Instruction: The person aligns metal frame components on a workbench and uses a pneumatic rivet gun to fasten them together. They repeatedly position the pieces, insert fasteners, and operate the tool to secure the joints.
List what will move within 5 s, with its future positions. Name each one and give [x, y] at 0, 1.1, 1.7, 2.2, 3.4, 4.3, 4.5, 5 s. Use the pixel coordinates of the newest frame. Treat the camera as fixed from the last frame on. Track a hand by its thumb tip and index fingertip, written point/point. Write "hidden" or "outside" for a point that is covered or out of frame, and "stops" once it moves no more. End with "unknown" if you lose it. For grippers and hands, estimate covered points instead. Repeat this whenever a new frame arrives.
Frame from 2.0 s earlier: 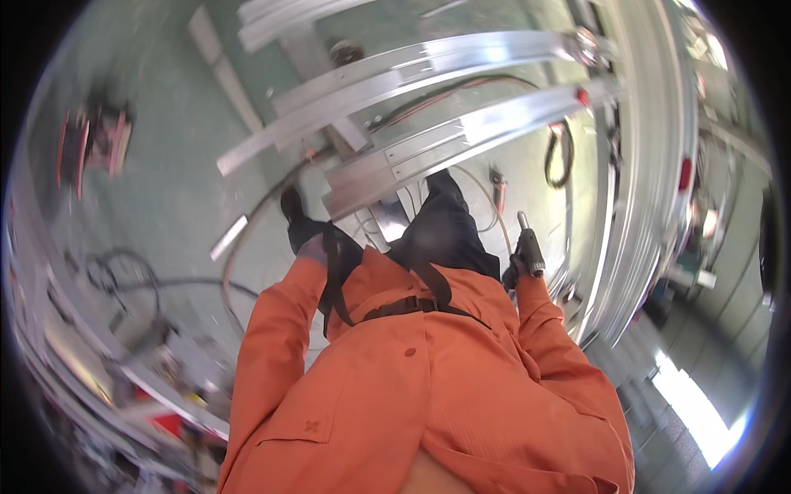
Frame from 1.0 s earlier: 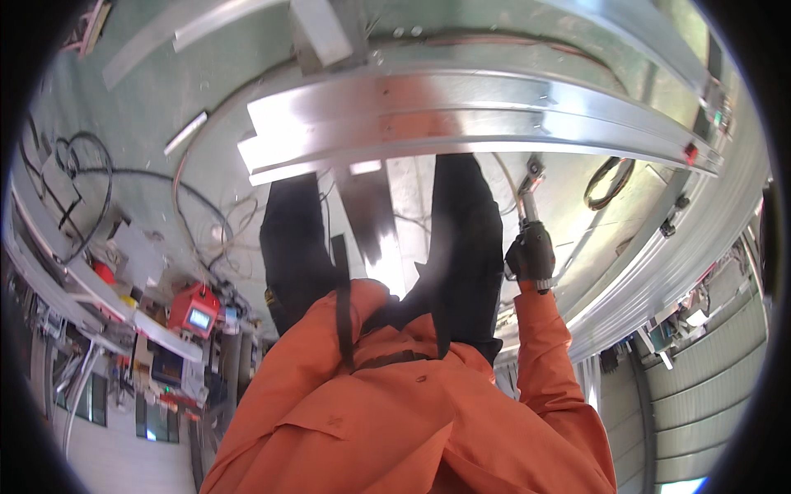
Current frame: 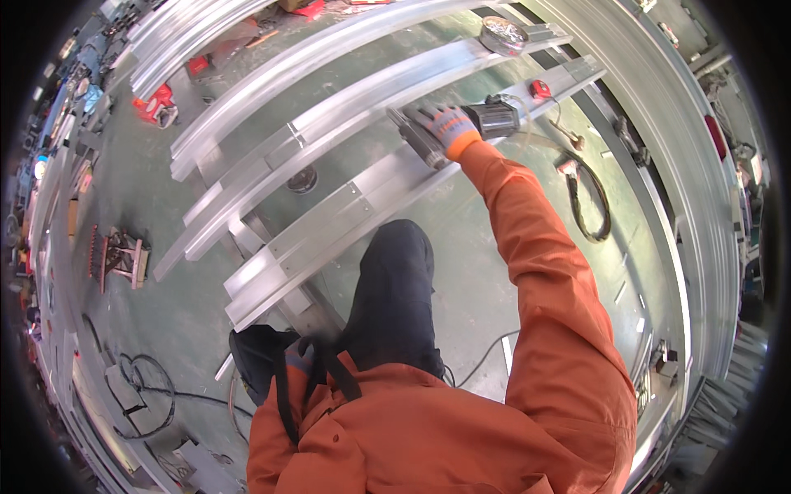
black pneumatic rivet gun: [460, 125] [445, 147] stops
flat aluminum strip: [218, 207] [218, 207] [218, 207] [218, 207] [209, 228] [254, 301] [235, 307] [214, 337]
left hand: [311, 345]/[311, 338] [312, 337]/[315, 328] [292, 348]/[295, 340] [229, 357]/[223, 346] [199, 251]/[186, 228] [257, 319]/[247, 290] [239, 324]/[229, 296] [218, 353]/[210, 326]
right hand: [434, 139]/[409, 110] [465, 229]/[468, 185] [394, 235]/[380, 197] [347, 194]/[341, 167] [371, 198]/[363, 183] [368, 197]/[376, 191] [376, 198]/[382, 193] [375, 203]/[376, 198]

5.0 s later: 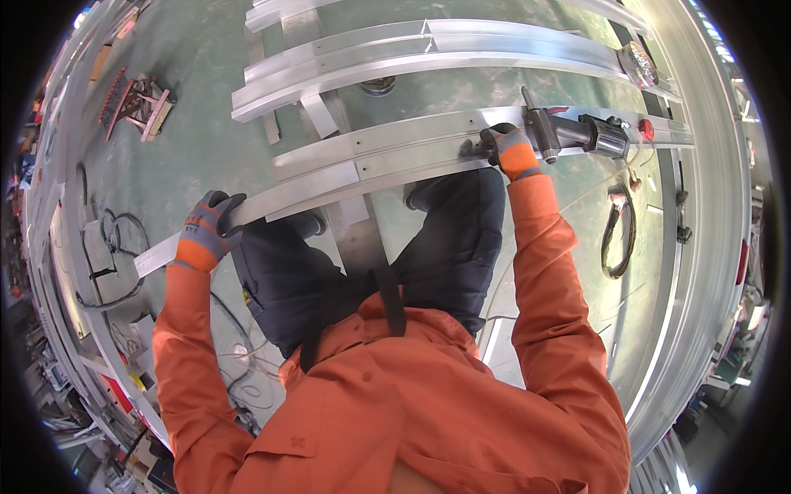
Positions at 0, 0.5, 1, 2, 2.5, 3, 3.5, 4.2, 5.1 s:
flat aluminum strip: [241, 212] [249, 211] [264, 199] [286, 191] [284, 194] [278, 193] [253, 210] [198, 243] [224, 236]
left hand: [238, 234]/[241, 198] [244, 233]/[246, 197] [255, 221]/[251, 190] [319, 193]/[319, 165] [322, 191]/[316, 160] [271, 209]/[259, 161] [223, 230]/[217, 208] [140, 286]/[136, 274] [169, 254]/[167, 242]
right hand: [480, 142]/[481, 137] [479, 128]/[473, 130] [400, 148]/[400, 151] [480, 143]/[491, 134] [483, 154]/[479, 145] [482, 108]/[485, 87] [515, 140]/[516, 131] [511, 120]/[507, 111] [491, 111]/[489, 103]

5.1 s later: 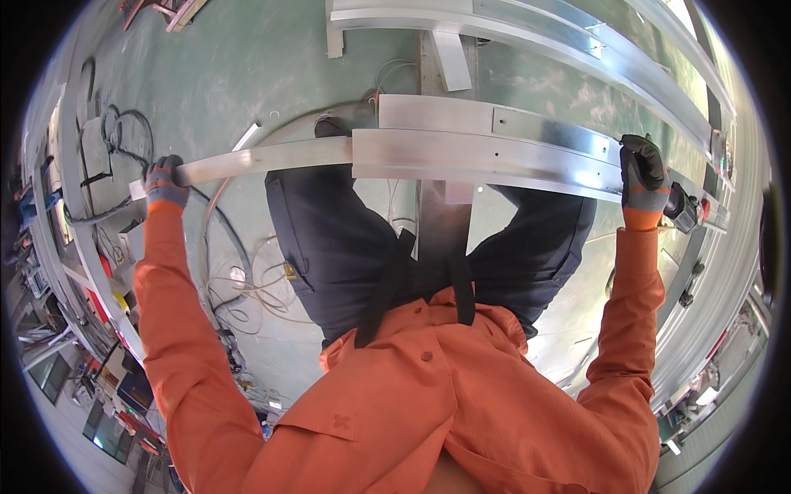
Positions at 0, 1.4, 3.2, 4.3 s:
flat aluminum strip: [253, 161] [296, 144] [296, 144] [301, 140]
small blind rivet: hidden [637, 237] [628, 231] [641, 215]
left hand: [179, 176]/[179, 161] [292, 155]/[293, 130] [292, 149]/[299, 128] [298, 150]/[299, 125]
right hand: [627, 153]/[628, 145] [594, 222]/[596, 218] [587, 213]/[590, 210] [596, 185]/[599, 180]

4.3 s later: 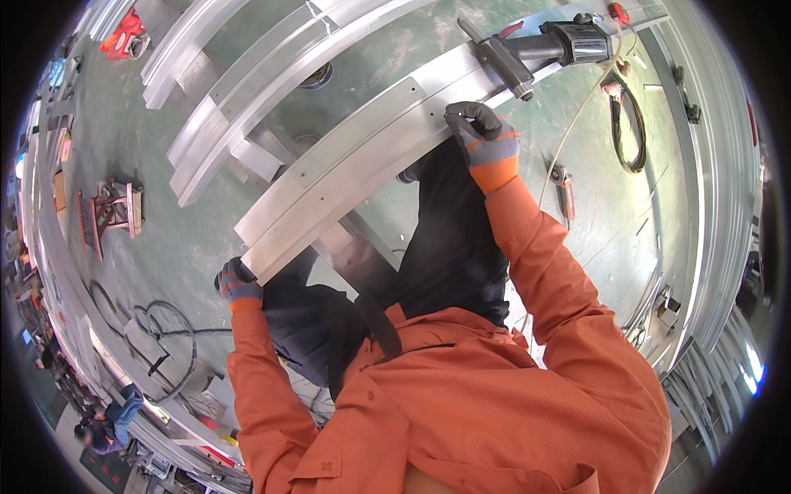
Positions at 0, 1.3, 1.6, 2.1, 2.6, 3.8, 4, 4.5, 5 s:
black pneumatic rivet gun: [534, 52] [559, 48] [564, 70] [521, 128] [528, 125] [523, 127] [527, 129] [525, 130] [542, 125]
flat aluminum strip: [247, 268] [259, 255] [258, 263] [255, 262] [256, 263] [260, 266] [261, 266] [261, 265] [262, 258]
small blind rivet: [465, 120] [401, 127] [401, 127] [401, 127] [401, 127] hidden hidden hidden hidden
left hand: [250, 275]/[239, 260] [263, 269]/[247, 252] [261, 274]/[248, 257] [261, 274]/[245, 254] [260, 273]/[246, 255] [267, 276]/[247, 264] [266, 278]/[246, 264] [268, 279]/[248, 265] [266, 272]/[249, 255]
right hand: [451, 119]/[451, 111] [540, 47]/[519, 11] [528, 65]/[516, 41] [484, 109]/[485, 112] [488, 109]/[485, 105] [498, 130]/[472, 103] [505, 136]/[480, 108] [501, 130]/[487, 113] [519, 112]/[497, 82]

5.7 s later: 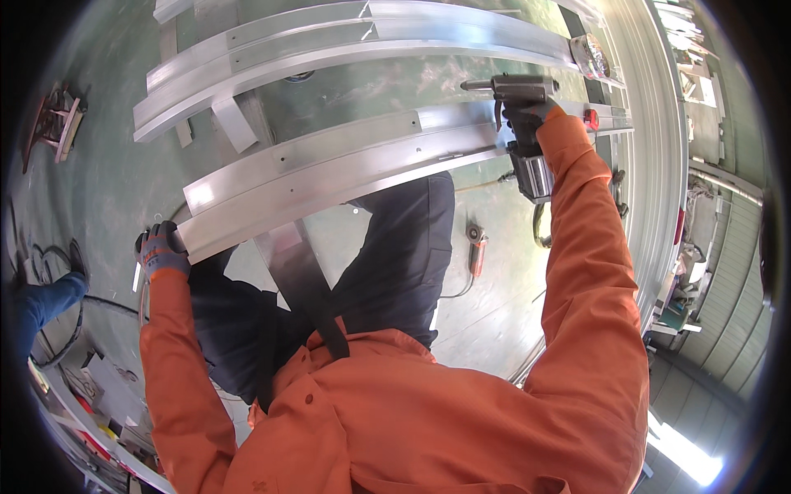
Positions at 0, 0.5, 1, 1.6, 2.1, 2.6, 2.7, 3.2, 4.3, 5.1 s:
flat aluminum strip: [178, 240] [177, 237] [177, 239] [181, 237] [184, 234] [189, 233] [190, 232] [189, 232] [169, 243] [147, 257]
small blind rivet: hidden hidden hidden [453, 131] [316, 184] [302, 186] [307, 190] [301, 193] [333, 164] [335, 168]
left hand: [180, 253]/[172, 228] [179, 250]/[171, 225] [179, 251]/[171, 225] [182, 249]/[174, 224] [187, 248]/[173, 222] [187, 247]/[176, 220] [187, 247]/[176, 220] [189, 247]/[174, 218] [161, 260]/[149, 233] [186, 248]/[178, 223]
right hand: [524, 118]/[521, 101] [512, 119]/[524, 103] [467, 150]/[471, 138] [459, 135]/[460, 125] [327, 187]/[331, 170] [309, 189]/[313, 174] [310, 196]/[311, 183] [313, 200]/[307, 196] [330, 175]/[329, 151] [329, 173]/[323, 157]

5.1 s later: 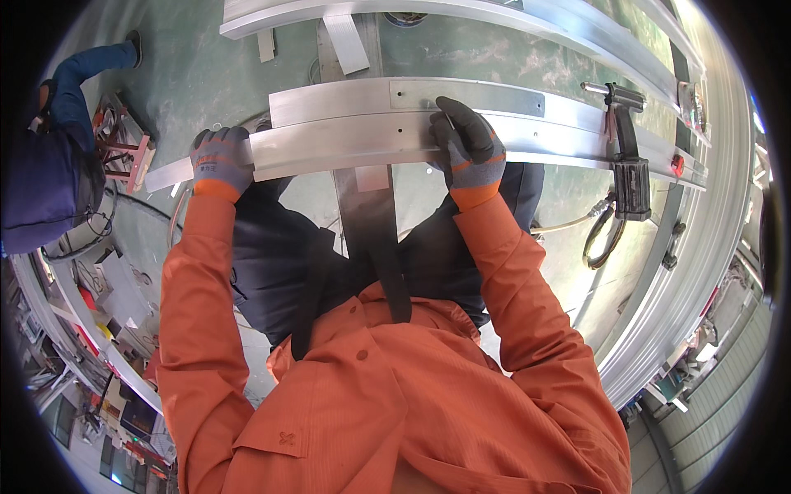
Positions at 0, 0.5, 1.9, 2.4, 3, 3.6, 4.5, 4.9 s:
black pneumatic rivet gun: [627, 144] [627, 144] [619, 111] [627, 150] [674, 213] [684, 246] [697, 246] [685, 232]
small blind rivet: [450, 122] [450, 123] [399, 131] stops
right hand: [441, 125]/[439, 106] [441, 126]/[439, 108] [603, 98]/[631, 96] [646, 114]/[648, 101] [700, 198]/[703, 164] [730, 280]/[718, 246] unknown

